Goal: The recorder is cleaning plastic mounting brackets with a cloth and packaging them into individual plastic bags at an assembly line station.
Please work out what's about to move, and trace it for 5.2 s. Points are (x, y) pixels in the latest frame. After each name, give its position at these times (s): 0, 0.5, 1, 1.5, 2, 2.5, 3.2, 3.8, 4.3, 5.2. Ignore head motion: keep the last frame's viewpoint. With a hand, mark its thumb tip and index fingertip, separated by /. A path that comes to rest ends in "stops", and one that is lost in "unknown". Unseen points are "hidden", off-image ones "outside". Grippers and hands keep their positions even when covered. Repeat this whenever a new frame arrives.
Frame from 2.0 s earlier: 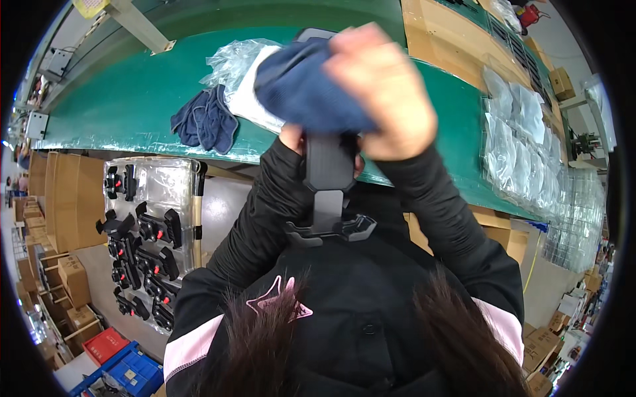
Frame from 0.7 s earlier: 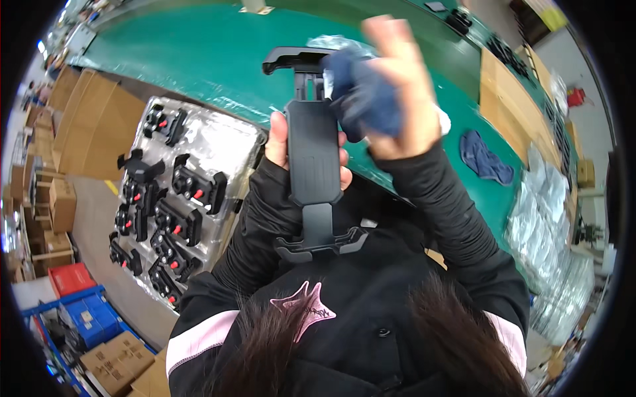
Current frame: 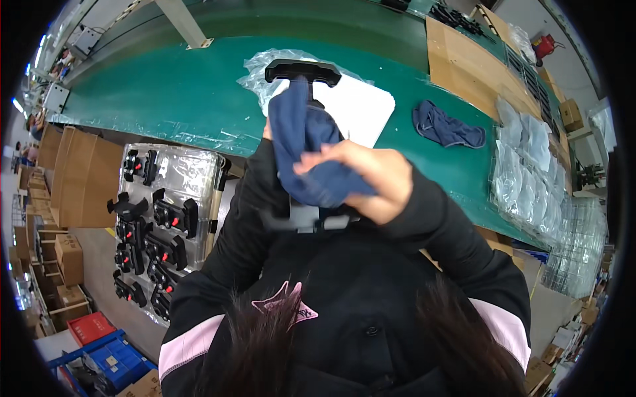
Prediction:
black mounting bracket with red button: (306, 139) (294, 133) (347, 159) (345, 136) (439, 147) (439, 150) (404, 127) (404, 145) (484, 127) hidden
dark blue cloth: (313, 149) (320, 168) (363, 94) (412, 151) (418, 151) stops
frosted plastic bag: hidden hidden hidden hidden hidden (343, 106) (355, 118) (417, 102) (509, 137) (526, 162)
left hand: (265, 108)/(310, 112) (282, 102)/(324, 105) (357, 190)/(333, 139) (353, 163)/(323, 96) (415, 143)/(422, 134) (367, 136)/(356, 128) (354, 108)/(350, 112) (394, 122)/(401, 121) (431, 168)/(465, 135) (243, 160)/(242, 138)
right hand: (341, 195)/(321, 163) (340, 175)/(326, 145) (362, 98)/(343, 89) (412, 151)/(434, 122) (458, 173)/(445, 145) (447, 163)/(442, 147) (412, 149)/(420, 124) (401, 161)/(441, 99) (485, 144)/(492, 163) (535, 183)/(548, 172)

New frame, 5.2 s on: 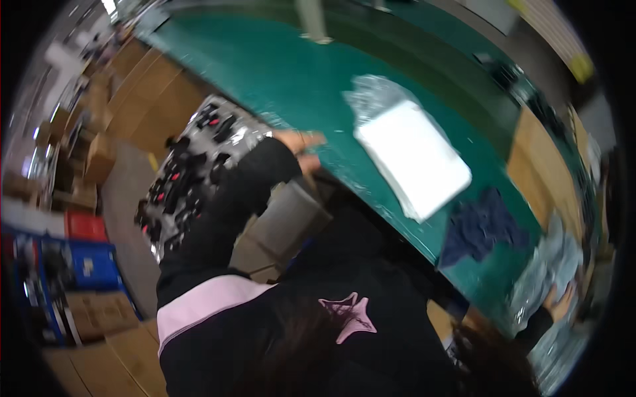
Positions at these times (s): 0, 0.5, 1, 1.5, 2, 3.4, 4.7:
black mounting bracket with red button: (216, 121) (218, 131) (310, 129) (388, 177) (410, 168) (444, 193) (412, 222)
dark blue cloth: (469, 236) (469, 236) (469, 236) (469, 236) (469, 236) (374, 255) (359, 283)
frosted plastic bag: (556, 273) (549, 291) stops
left hand: (315, 172)/(322, 151) (207, 132)/(214, 118) (278, 112)/(313, 115) (396, 148)/(418, 161) (394, 145)/(422, 165) (424, 201)/(440, 211) (378, 215)/(429, 237)
right hand: (556, 296)/(571, 290) (424, 286)/(425, 262) (344, 224)/(354, 164) (364, 273)/(376, 256) (388, 250)/(420, 213) (411, 254)/(401, 241) (376, 310)/(372, 296)

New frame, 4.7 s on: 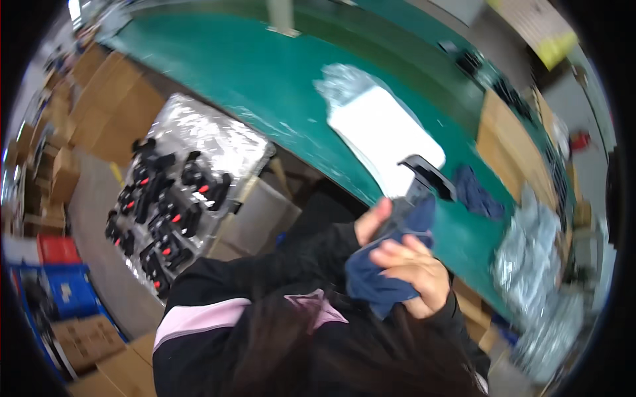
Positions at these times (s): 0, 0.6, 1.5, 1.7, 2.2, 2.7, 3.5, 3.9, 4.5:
black mounting bracket with red button: (409, 203) (414, 238) (408, 210) (417, 189) (441, 237) (471, 230) (445, 204) (430, 182) (467, 197)
dark blue cloth: (388, 263) (489, 176) (467, 242) (446, 200) (460, 203) stops
frosted plastic bag: hidden hidden hidden hidden hidden (431, 154) (399, 140) (407, 142) (481, 200)
left hand: (383, 197)/(428, 217) (400, 189)/(448, 225) (393, 170)/(430, 187) (408, 151)/(440, 177) (431, 251)/(463, 210) (465, 240)/(467, 202) (414, 173)/(405, 164) (411, 149)/(406, 152) (441, 270)/(453, 260)
right hand: (391, 290)/(388, 277) (501, 185)/(498, 166) (511, 228)/(491, 217) (482, 207)/(491, 198) (437, 235)/(451, 218) (445, 260)/(468, 235) (440, 231)/(456, 211) (432, 213)/(446, 187) (461, 208)/(487, 197)

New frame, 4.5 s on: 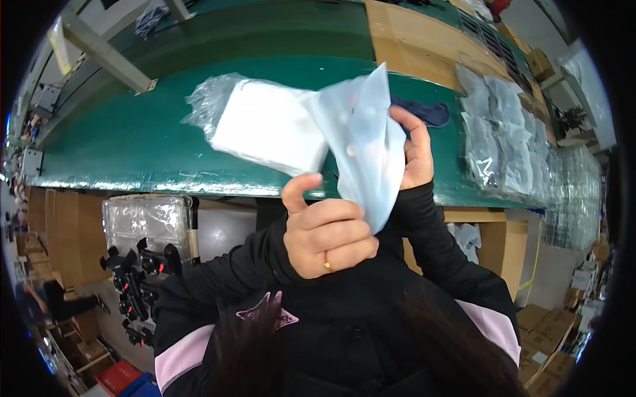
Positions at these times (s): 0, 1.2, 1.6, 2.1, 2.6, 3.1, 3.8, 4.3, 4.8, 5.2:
black mounting bracket with red button: (117, 261) (117, 261) (117, 261) (117, 261) (117, 261) (117, 261) (117, 261) (88, 245) (218, 166) (228, 162)
dark blue cloth: (425, 113) (425, 113) (425, 113) (425, 113) (425, 113) (339, 61) (188, 147) stops
frosted plastic bag: (363, 144) (494, 65) (471, 73) (488, 90) (464, 78) (448, 83) stops
left hand: (371, 238)/(369, 229) (290, 247)/(308, 212) (193, 250)/(181, 217) (190, 253)/(178, 224) (168, 259)/(155, 230) (196, 243)/(169, 204) (129, 234)/(124, 220) (72, 248)/(79, 236) (173, 155)/(240, 136) (205, 128)/(238, 118)
right hand: (364, 155)/(393, 122) (470, 79)/(486, 63) (459, 106)/(461, 91) (467, 96)/(471, 92) (437, 88)/(441, 82) (352, 50)/(348, 42) (381, 159)/(376, 132) (337, 167)/(325, 126) (261, 201)/(252, 173) (270, 259)/(272, 231)

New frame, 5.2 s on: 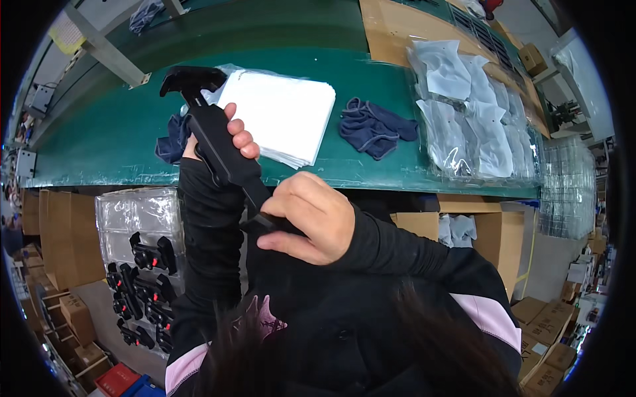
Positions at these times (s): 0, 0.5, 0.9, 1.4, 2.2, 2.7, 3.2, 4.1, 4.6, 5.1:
black mounting bracket with red button: (221, 147) (260, 174) (291, 174) (262, 149) (271, 143) (283, 154) (281, 166) (275, 166) (278, 171) (256, 185)
dark blue cloth: (375, 127) (375, 127) (297, 93) (395, 147) (352, 121) (354, 120) (354, 120) (354, 120) (354, 120) (353, 111)
left hand: (197, 116)/(231, 105) (212, 140)/(292, 131) (244, 140)/(300, 137) (208, 118)/(282, 121) (242, 122)/(265, 122) (231, 141)/(286, 124) (248, 161)/(280, 142) (271, 192)/(257, 143) (264, 179)/(265, 145) (277, 184)/(277, 156)
right hand: (266, 245)/(268, 213) (371, 138)/(393, 108) (325, 134)/(314, 108) (427, 141)/(400, 117) (347, 143)/(373, 102) (333, 187)/(329, 163) (313, 200)/(324, 196) (311, 198)/(324, 182) (311, 199)/(322, 187) (347, 125)/(359, 97)

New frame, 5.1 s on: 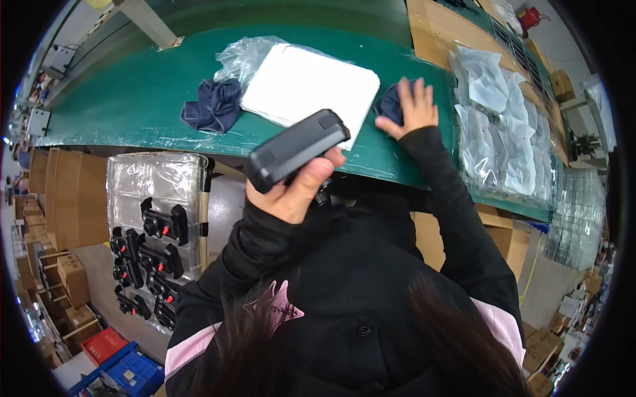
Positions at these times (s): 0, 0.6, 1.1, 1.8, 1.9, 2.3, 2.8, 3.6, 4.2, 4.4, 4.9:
black mounting bracket with red button: (301, 159) (325, 181) (336, 191) (324, 206) (292, 143) (269, 92) (319, 134) (430, 115) (354, 116) (350, 130) (372, 148)
dark blue cloth: (394, 102) (312, 191) (336, 147) (323, 136) (304, 192) (320, 134) (418, 90) stops
frosted plastic bag: hidden hidden hidden hidden hidden hidden (305, 93) (305, 93) (318, 95) (316, 98) (335, 114)
left hand: (327, 161)/(327, 132) (341, 190)/(334, 159) (348, 215)/(316, 168) (315, 180)/(316, 161) (273, 145)/(306, 143) (266, 97)/(310, 85) (311, 114)/(290, 103) (315, 116)/(305, 97) (310, 94)/(309, 97) (314, 103)/(313, 101) (357, 130)/(350, 132)
right hand: (384, 115)/(400, 89) (323, 201)/(299, 162) (334, 124)/(333, 131) (334, 171)/(330, 144) (319, 217)/(308, 191) (325, 163)/(321, 111) (361, 168)/(373, 112) (409, 157)/(429, 128) (375, 150)/(378, 114) (374, 155)/(368, 119) (383, 171)/(415, 97)

